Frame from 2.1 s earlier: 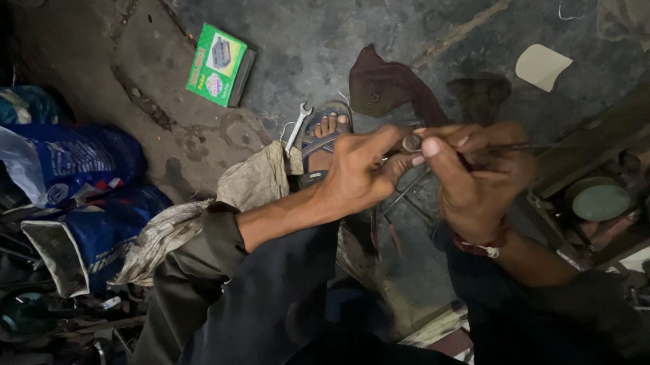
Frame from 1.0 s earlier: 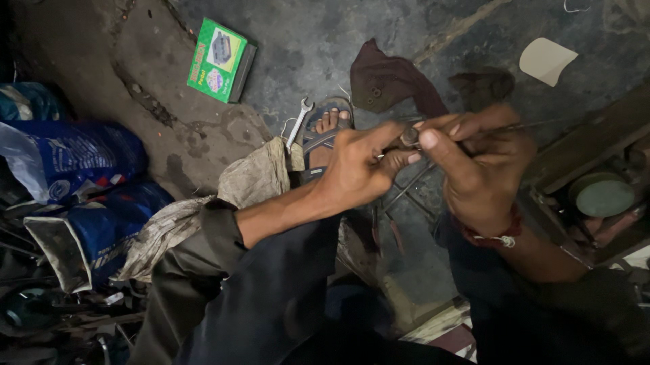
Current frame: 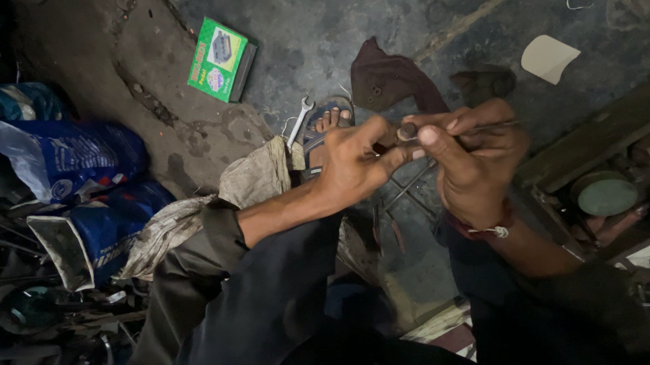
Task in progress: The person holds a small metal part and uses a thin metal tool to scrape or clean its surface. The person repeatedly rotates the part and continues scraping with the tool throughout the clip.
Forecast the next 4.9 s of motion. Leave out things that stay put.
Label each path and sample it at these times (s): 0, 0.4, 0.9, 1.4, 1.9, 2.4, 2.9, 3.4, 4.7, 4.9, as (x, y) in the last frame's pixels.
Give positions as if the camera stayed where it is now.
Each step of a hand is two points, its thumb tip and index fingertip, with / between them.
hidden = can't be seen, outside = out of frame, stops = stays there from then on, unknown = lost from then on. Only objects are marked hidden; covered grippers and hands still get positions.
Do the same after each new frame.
small cylindrical metal part: (406, 133) (406, 127) (407, 121) (410, 157) (413, 157) (412, 159) (415, 151) (414, 149) (412, 147) (401, 140)
thin metal scraping tool: (490, 127) (488, 146) (494, 158) (501, 171) (503, 164) (504, 158) (494, 159) (495, 157) (499, 137) (506, 141)
left hand: (417, 149)/(396, 141) (410, 140)/(385, 141) (407, 140)/(400, 120) (399, 168)/(403, 145) (402, 163)/(409, 140) (390, 161)/(404, 140) (389, 157)/(406, 135) (390, 163)/(405, 133) (394, 145)/(403, 130) (403, 161)/(409, 133)
right hand: (429, 127)/(449, 132) (423, 131)/(444, 133) (497, 127)/(512, 111) (462, 173)/(471, 165) (445, 157)/(470, 156) (447, 146)/(471, 147) (450, 146)/(475, 145) (445, 150)/(466, 151) (461, 135)/(479, 131) (463, 130)/(477, 120)

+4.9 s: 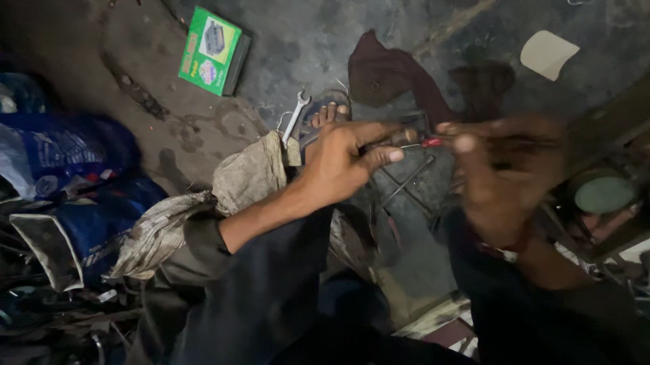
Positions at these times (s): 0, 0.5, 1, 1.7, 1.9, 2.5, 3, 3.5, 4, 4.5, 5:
small cylindrical metal part: (403, 137) (410, 142) (411, 138) (417, 150) (425, 142) (422, 154) (421, 150) (419, 153) (421, 153) (410, 134) (390, 131)
thin metal scraping tool: (513, 140) (492, 132) (489, 148) (491, 137) (507, 133) (502, 153) (504, 157) (502, 160) (502, 147) (532, 140) hidden
left hand: (405, 158)/(412, 130) (404, 157)/(406, 133) (385, 150)/(404, 137) (380, 152)/(409, 139) (387, 147)/(414, 129) (412, 164)/(418, 149) (413, 155)/(419, 154) (411, 156)/(409, 165) (412, 158)/(403, 171) (401, 139)/(407, 142) (388, 131)/(402, 136)
right hand: (469, 128)/(483, 118) (440, 133)/(459, 126) (440, 144)/(458, 139) (445, 138)/(459, 136) (470, 135)/(499, 119) (448, 142)/(469, 140) (451, 150)/(459, 152) (444, 154)/(451, 159) (450, 142)/(474, 143) (475, 152)/(496, 147) (421, 161)/(434, 153)

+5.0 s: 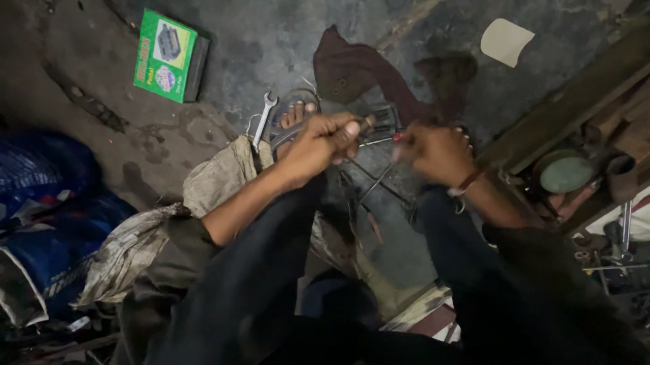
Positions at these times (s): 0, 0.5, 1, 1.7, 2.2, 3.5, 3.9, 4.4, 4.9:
small cylindrical metal part: (364, 123) (383, 113) (377, 128) (389, 129) (388, 120) (392, 134) (386, 127) (386, 123) (390, 121)
small dark brown rag: (447, 80) (464, 74) (392, 116) (393, 116) (413, 119) (407, 130) (402, 125) (394, 129) (410, 123)
left hand: (361, 123)/(376, 127) (384, 111)/(392, 126) (386, 123)/(386, 139) (373, 153)/(379, 132) (381, 129)/(379, 119) (378, 144)/(385, 132) (382, 135)/(373, 128) (372, 145)/(381, 127) (383, 132)/(377, 120)
right hand: (400, 151)/(412, 142) (453, 75)/(471, 69) (406, 125)/(403, 104) (398, 118)/(404, 123) (426, 106)/(422, 113) (408, 114)/(416, 123) (400, 126)/(397, 116) (399, 120)/(405, 130) (414, 121)/(419, 105)

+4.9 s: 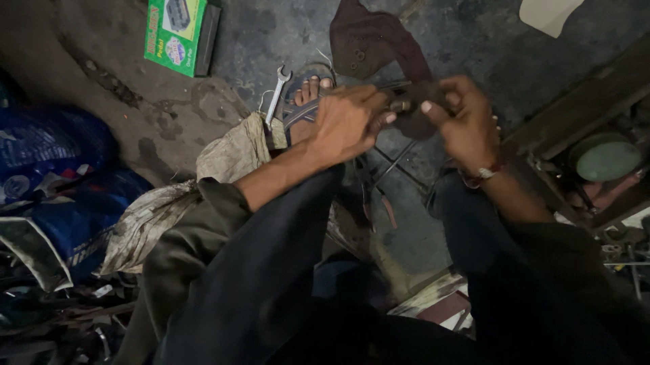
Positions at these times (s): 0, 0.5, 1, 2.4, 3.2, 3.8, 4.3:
small cylindrical metal part: (399, 105) (397, 109) (400, 109) (402, 109) (363, 90) (376, 76) (378, 35)
small dark brown rag: (420, 108) (404, 101) (410, 122) (417, 114) (468, 19) stops
left hand: (391, 117)/(385, 104) (395, 125)/(392, 112) (390, 126)/(396, 108) (388, 125)/(403, 106) (375, 105)/(370, 82) (366, 97)/(387, 78) (355, 52)/(394, 31)
right hand: (425, 105)/(430, 88) (411, 117)/(410, 102) (417, 108)/(416, 107) (428, 90)/(432, 84) (400, 138)/(398, 126) (419, 154)/(402, 132) (443, 104)/(437, 101)

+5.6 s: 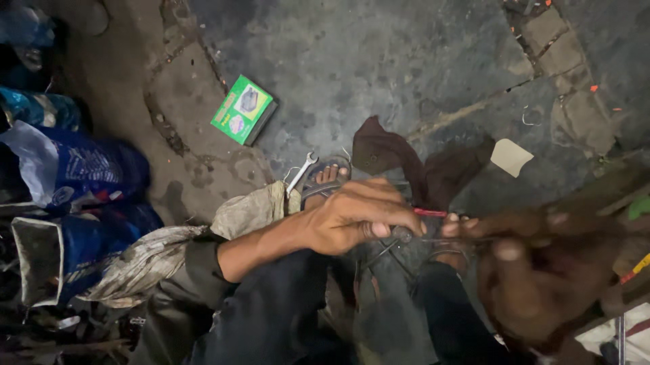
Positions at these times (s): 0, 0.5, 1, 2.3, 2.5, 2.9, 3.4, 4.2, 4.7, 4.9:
thin metal scraping tool: (493, 240) (497, 261) (492, 253) (488, 256) (490, 267) (491, 251) (487, 242) (482, 235) (481, 228) (483, 226)
right hand: (516, 248)/(541, 221) (470, 279)/(496, 253) (435, 239)/(480, 224) (434, 238)/(462, 234) (429, 241)/(449, 242) (430, 234)/(458, 230) (433, 233)/(466, 223) (425, 227)/(455, 214) (431, 227)/(460, 215) (431, 228)/(459, 215)

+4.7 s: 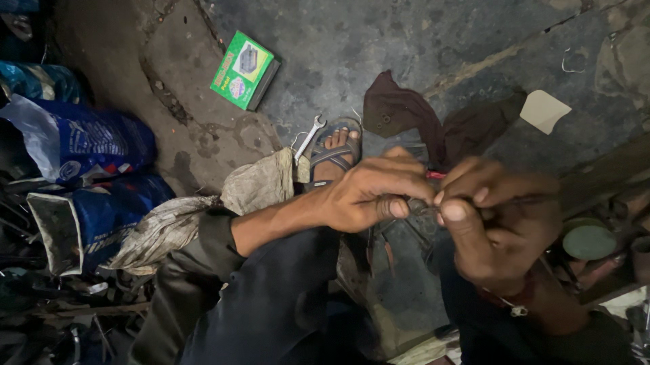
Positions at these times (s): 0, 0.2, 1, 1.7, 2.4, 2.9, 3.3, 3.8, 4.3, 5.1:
small cylindrical metal part: (416, 206) (415, 206) (415, 193) (412, 177) (412, 183) (411, 183) (410, 183) (411, 187) (417, 189) (413, 184)
thin metal scraping tool: (511, 203) (512, 200) (501, 220) (504, 201) (507, 215) (498, 211) (496, 226) (516, 236) (512, 233) (512, 222)
left hand: (404, 216)/(434, 202) (401, 213)/(432, 203) (412, 207)/(431, 183) (406, 193)/(428, 170) (410, 196)/(427, 174) (410, 197)/(422, 173) (409, 194)/(419, 171) (410, 197)/(421, 174) stops
right hand: (450, 202)/(485, 188) (450, 203)/(483, 188) (464, 209)/(500, 194) (477, 192)/(502, 188) (458, 195)/(489, 187) (453, 192)/(478, 186) (442, 200)/(464, 200) (445, 206)/(472, 203) (445, 199)/(466, 205) (460, 203)/(489, 199)

